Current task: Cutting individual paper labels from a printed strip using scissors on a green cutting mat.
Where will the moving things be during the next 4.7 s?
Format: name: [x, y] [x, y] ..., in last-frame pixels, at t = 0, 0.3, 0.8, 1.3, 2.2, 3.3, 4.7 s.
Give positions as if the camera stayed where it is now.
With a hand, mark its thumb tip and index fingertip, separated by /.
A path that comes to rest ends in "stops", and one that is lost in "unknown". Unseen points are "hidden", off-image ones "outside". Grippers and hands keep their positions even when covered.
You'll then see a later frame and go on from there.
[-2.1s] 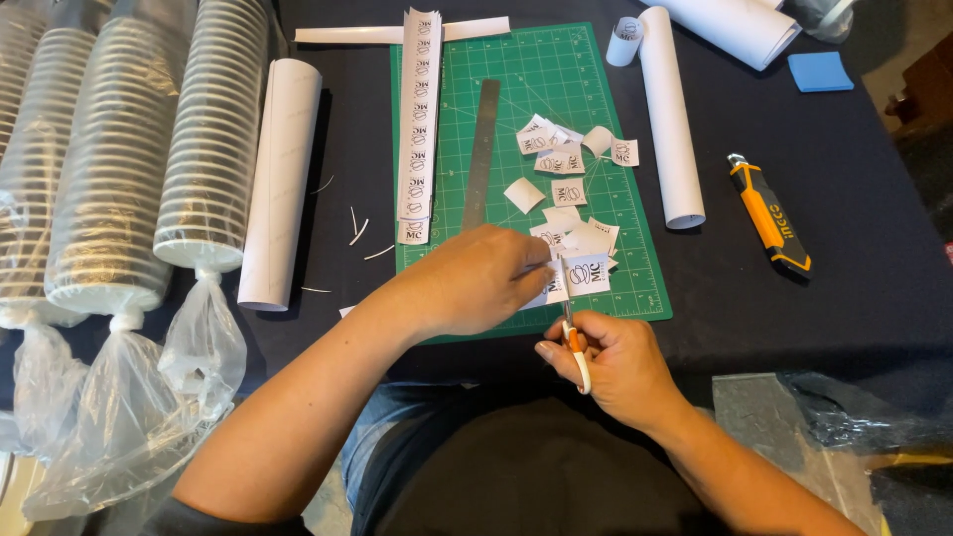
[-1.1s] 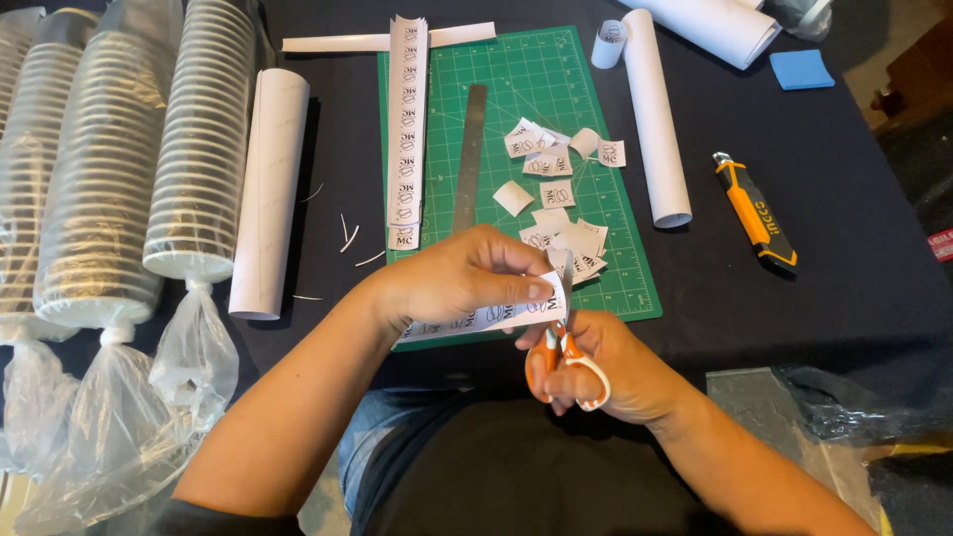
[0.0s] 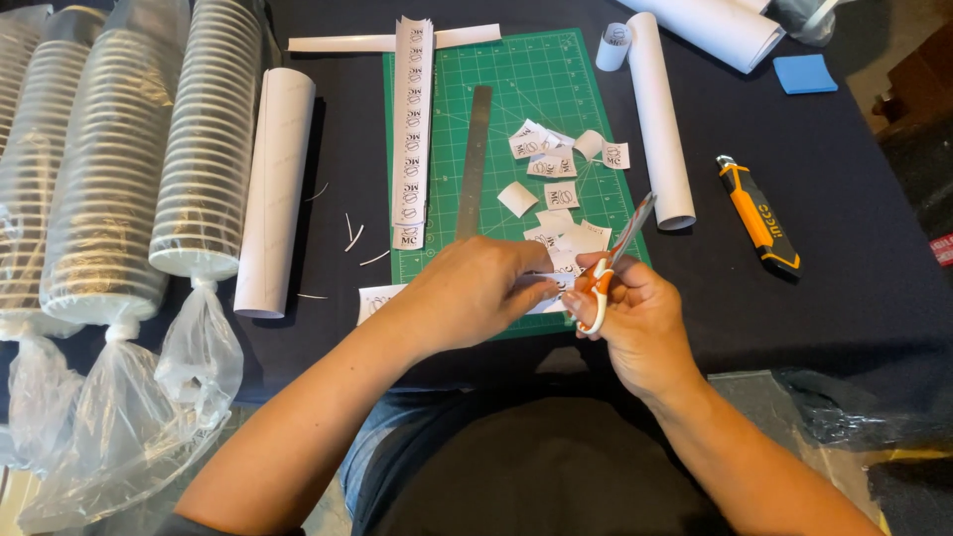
orange and white scissors: [608, 268] [621, 264] [571, 332] [570, 329] [567, 330] [563, 332] [557, 332]
short printed label strip: [474, 298] [510, 283] [521, 280] [522, 281] [523, 282] [521, 284] [497, 300]
left hand: [543, 290]/[550, 281] [518, 287]/[521, 283] [525, 288]/[524, 276] [527, 289]/[535, 265] [531, 290]/[536, 269] [527, 292]/[525, 285] [512, 290]/[522, 273]
right hand: [564, 298]/[582, 260] [586, 288]/[592, 264] [558, 362]/[553, 330] [554, 357]/[549, 326] [552, 356]/[550, 326] [549, 359]/[550, 333] [542, 360]/[536, 329]

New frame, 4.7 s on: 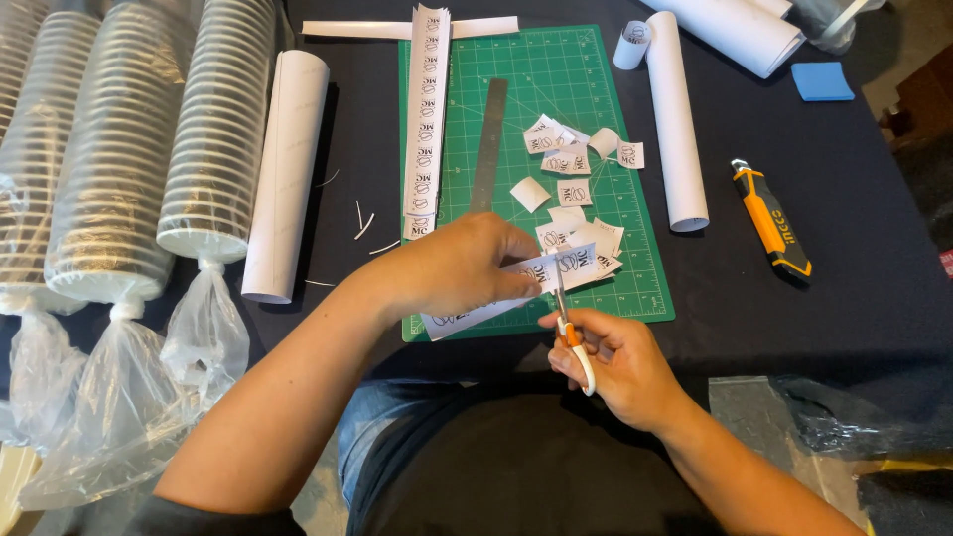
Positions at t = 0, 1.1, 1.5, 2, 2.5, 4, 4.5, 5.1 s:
orange and white scissors: [567, 328] [561, 337] [561, 336] [561, 336] [562, 336] [654, 240] [578, 333] [573, 324]
short printed label strip: [509, 293] [503, 297] [504, 297] [504, 296] [503, 295] [551, 266] [538, 253] [547, 271]
left hand: [526, 283]/[535, 267] [530, 302]/[547, 292] [530, 304]/[546, 293] [530, 307]/[547, 298] [532, 306]/[546, 295] [536, 282]/[548, 251] [521, 273]/[534, 240] [524, 290]/[544, 258]
right hand: [551, 355]/[546, 325] [545, 364]/[540, 334] [544, 364]/[542, 336] [544, 364]/[543, 335] [546, 365]/[547, 337] [606, 254]/[627, 227] [559, 361]/[549, 327] [554, 351]/[549, 319]

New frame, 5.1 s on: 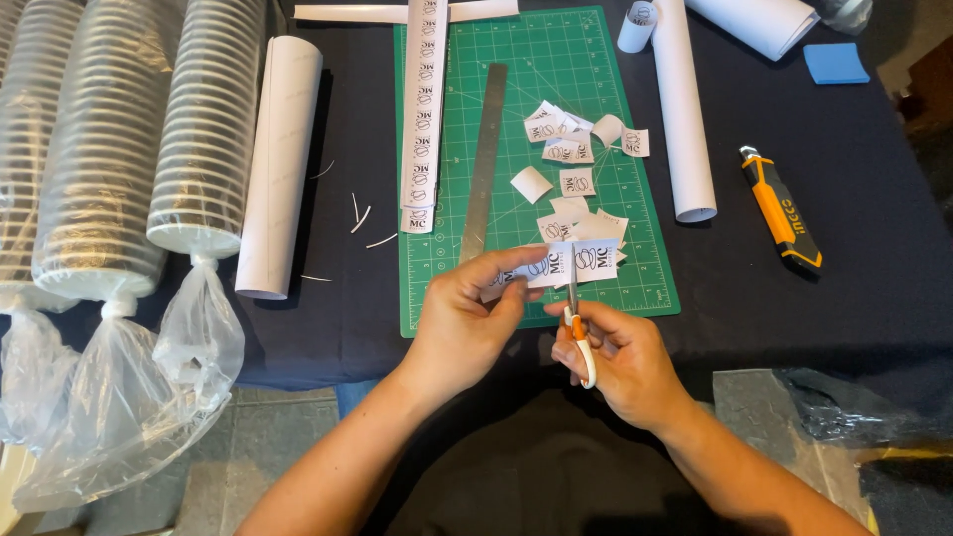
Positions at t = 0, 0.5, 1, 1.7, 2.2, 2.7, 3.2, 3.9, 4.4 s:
orange and white scissors: [575, 320] [575, 320] [574, 319] [574, 319] [631, 263] [604, 299] [571, 326] stops
short printed label strip: [548, 266] [549, 267] [546, 268] [543, 267] [544, 277] [536, 250] [560, 270] stops
left hand: [524, 286]/[544, 253] [525, 289]/[546, 255] [526, 289]/[546, 255] [528, 288]/[547, 255] [535, 299]/[552, 262] [520, 274]/[526, 241] [547, 293]/[546, 258] stops
right hand: [555, 348]/[550, 315] [555, 346]/[549, 315] [555, 348]/[553, 315] [557, 345]/[556, 321] [592, 285]/[600, 257] [592, 325]/[573, 302] [554, 354]/[551, 341] [549, 352]/[546, 333] [549, 354]/[546, 325]

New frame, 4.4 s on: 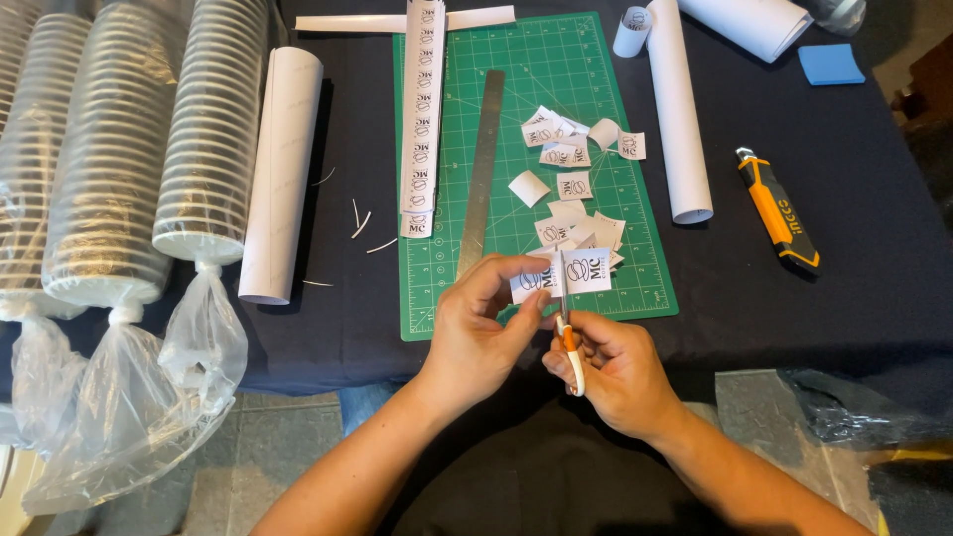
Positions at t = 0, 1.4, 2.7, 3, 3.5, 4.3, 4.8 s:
orange and white scissors: [566, 328] [588, 301] [536, 342] stops
short printed label strip: [555, 275] [525, 277] [501, 283] [499, 285] [501, 286] [506, 295] [503, 297]
left hand: [545, 295]/[543, 266] [522, 296]/[537, 257] [506, 281]/[505, 289] [510, 280]/[508, 288] [510, 279]/[507, 285] [519, 293]/[517, 299] [504, 296]/[502, 301]
right hand: [547, 355]/[544, 326] [569, 321]/[567, 312] [518, 374]/[513, 343] [517, 372]/[513, 342] [517, 368]/[515, 344] stops

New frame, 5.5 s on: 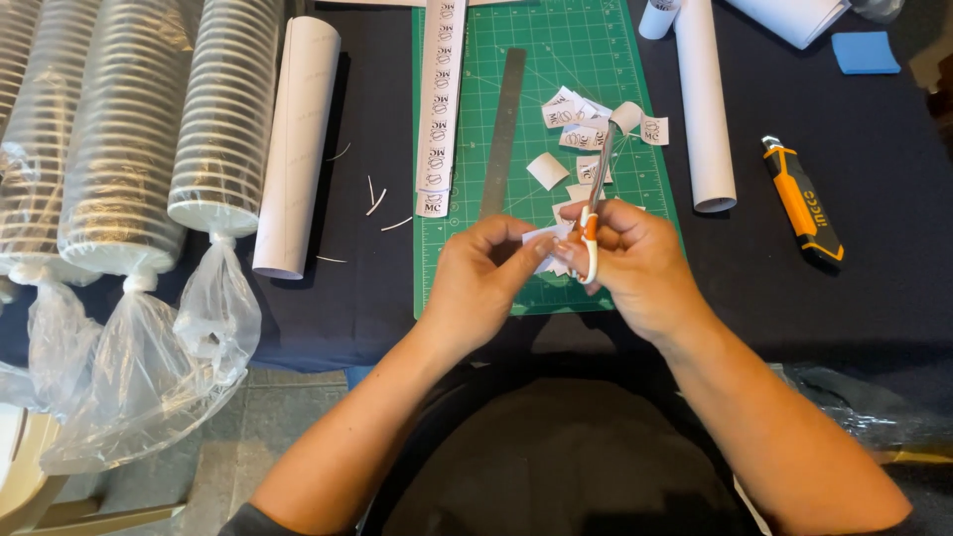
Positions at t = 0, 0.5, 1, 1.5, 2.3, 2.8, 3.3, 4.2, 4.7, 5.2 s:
orange and white scissors: [591, 217] [615, 223] [640, 192] [647, 216] [670, 224] [648, 247] [682, 186] [748, 237] stops
short printed label strip: [548, 247] [582, 234] [606, 213] [606, 214] [606, 214] [606, 214] hidden hidden hidden hidden
pile of cut paper labels: [570, 223] [570, 223] [570, 223] [570, 223] [570, 223] [570, 223] [631, 216] [621, 134] [628, 85] [628, 67]
left hand: [550, 242]/[547, 244] [531, 252]/[533, 230] [522, 255]/[524, 244] [526, 256]/[548, 244] [496, 241]/[489, 245] [415, 226]/[413, 195] [587, 267]/[596, 236] [647, 215]/[587, 120] [621, 101]/[597, 37] [594, 120]/[598, 110]
right hand: [557, 250]/[565, 216] [605, 238]/[610, 203] [620, 218]/[632, 181] [629, 244]/[637, 205] [644, 256]/[654, 221] [635, 262]/[643, 234] [655, 217]/[665, 181] [693, 243]/[722, 219] stops

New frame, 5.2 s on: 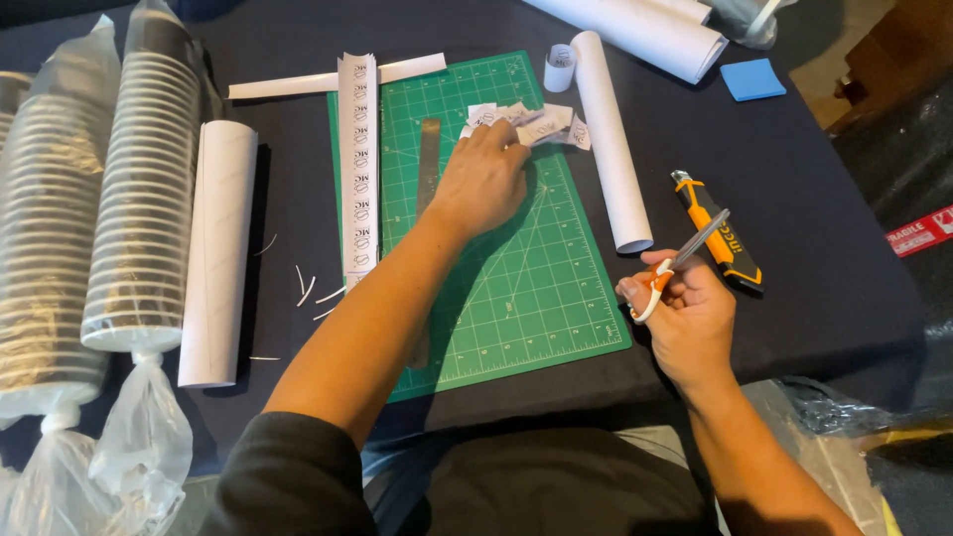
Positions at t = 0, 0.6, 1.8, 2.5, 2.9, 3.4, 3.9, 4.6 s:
pile of cut paper labels: [529, 128] [522, 121] [513, 116] [510, 131] stops
left hand: [515, 172]/[517, 163] [540, 136]/[541, 141] [525, 135]/[530, 141] [378, 130]/[381, 129] [290, 210]/[269, 203] [385, 194]/[351, 192] [383, 208]/[340, 194] [332, 188]/[328, 183]

